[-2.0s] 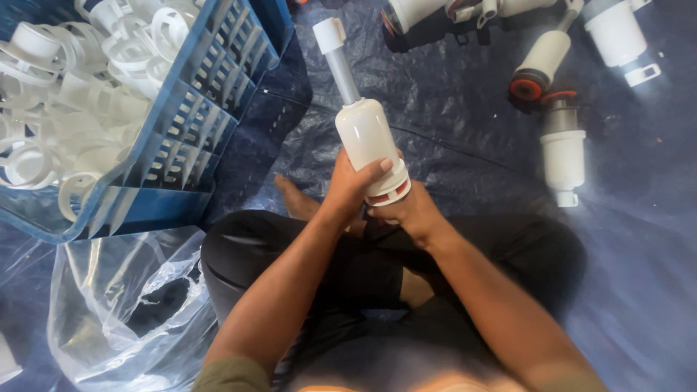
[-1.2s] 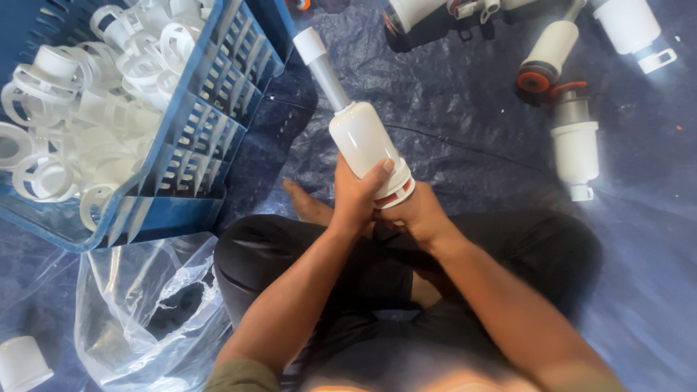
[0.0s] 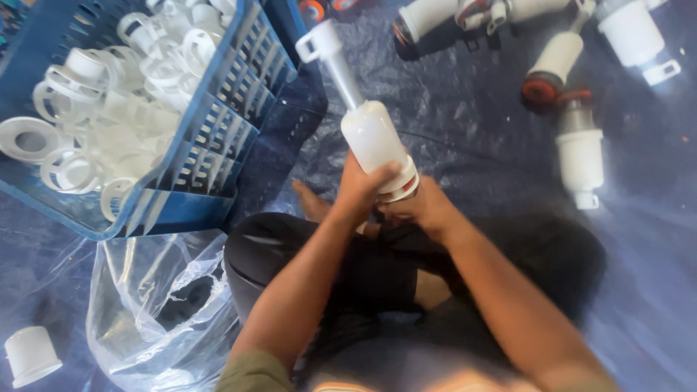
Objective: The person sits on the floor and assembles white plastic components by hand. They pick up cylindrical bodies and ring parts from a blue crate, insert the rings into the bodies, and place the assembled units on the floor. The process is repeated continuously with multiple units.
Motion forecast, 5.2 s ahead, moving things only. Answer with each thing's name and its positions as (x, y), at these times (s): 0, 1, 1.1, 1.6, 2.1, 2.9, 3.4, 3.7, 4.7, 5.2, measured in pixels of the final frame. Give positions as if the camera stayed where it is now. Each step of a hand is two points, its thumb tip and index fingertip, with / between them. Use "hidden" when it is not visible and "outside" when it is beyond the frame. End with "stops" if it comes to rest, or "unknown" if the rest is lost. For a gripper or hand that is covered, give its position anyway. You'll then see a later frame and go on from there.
white plastic flush valve assembly: (372, 136) (374, 149) (369, 148) (388, 165) (364, 138) (385, 133) (474, 151) (425, 160) (409, 164) (341, 170)
left hand: (399, 167)/(399, 144) (379, 166)/(391, 127) (386, 159)/(371, 117) (382, 171)/(401, 135) (391, 140)/(349, 121) (378, 142)/(366, 120) (181, 262)/(184, 258) (187, 312)/(182, 315) (404, 179)/(396, 136) (413, 168)/(428, 148)
right hand: (384, 206)/(383, 190) (373, 224)/(367, 209) (369, 203)/(375, 185) (391, 242)/(369, 232) (371, 202)/(379, 180) (405, 193)/(403, 174) (402, 167)/(419, 147) (407, 159)/(430, 139) (386, 172)/(412, 130) (374, 184)/(380, 144)

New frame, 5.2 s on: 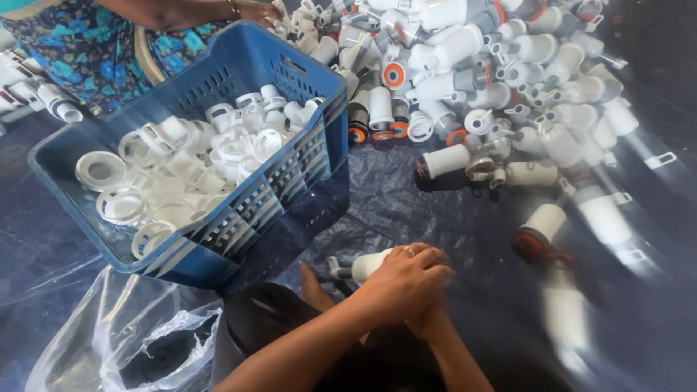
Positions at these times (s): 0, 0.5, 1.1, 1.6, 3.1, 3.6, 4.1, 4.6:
white plastic flush valve assembly: (375, 267) (420, 277) (431, 287) (436, 296) (445, 287) (444, 290) (439, 295) (447, 295)
left hand: (439, 285)/(456, 272) (426, 272)/(440, 247) (438, 273)/(437, 247) (443, 279)/(452, 265) (440, 275)/(453, 271) (438, 282)/(451, 282) (448, 284)/(446, 251) (439, 275)/(454, 268)
right hand: (396, 289)/(411, 257) (402, 294)/(426, 248) (424, 288)/(447, 253) (450, 274)/(460, 254) (469, 275)/(464, 268) (471, 287)/(470, 282) (457, 290)/(468, 265) (450, 295)/(459, 268)

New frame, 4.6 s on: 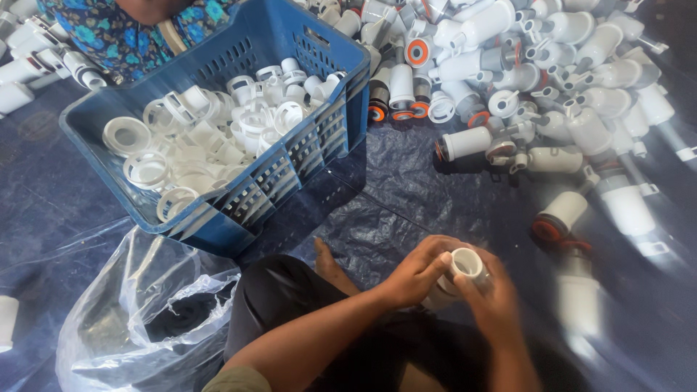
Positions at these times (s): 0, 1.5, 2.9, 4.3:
black rubber ring washer: hidden (456, 269) (450, 288) (466, 267)
left hand: (448, 257)/(463, 251) (448, 284)/(458, 255) (438, 267)/(453, 254) (459, 263)/(460, 251)
right hand: (458, 277)/(468, 252) (466, 291)/(468, 262) (471, 274)/(461, 262) (479, 281)/(474, 247)

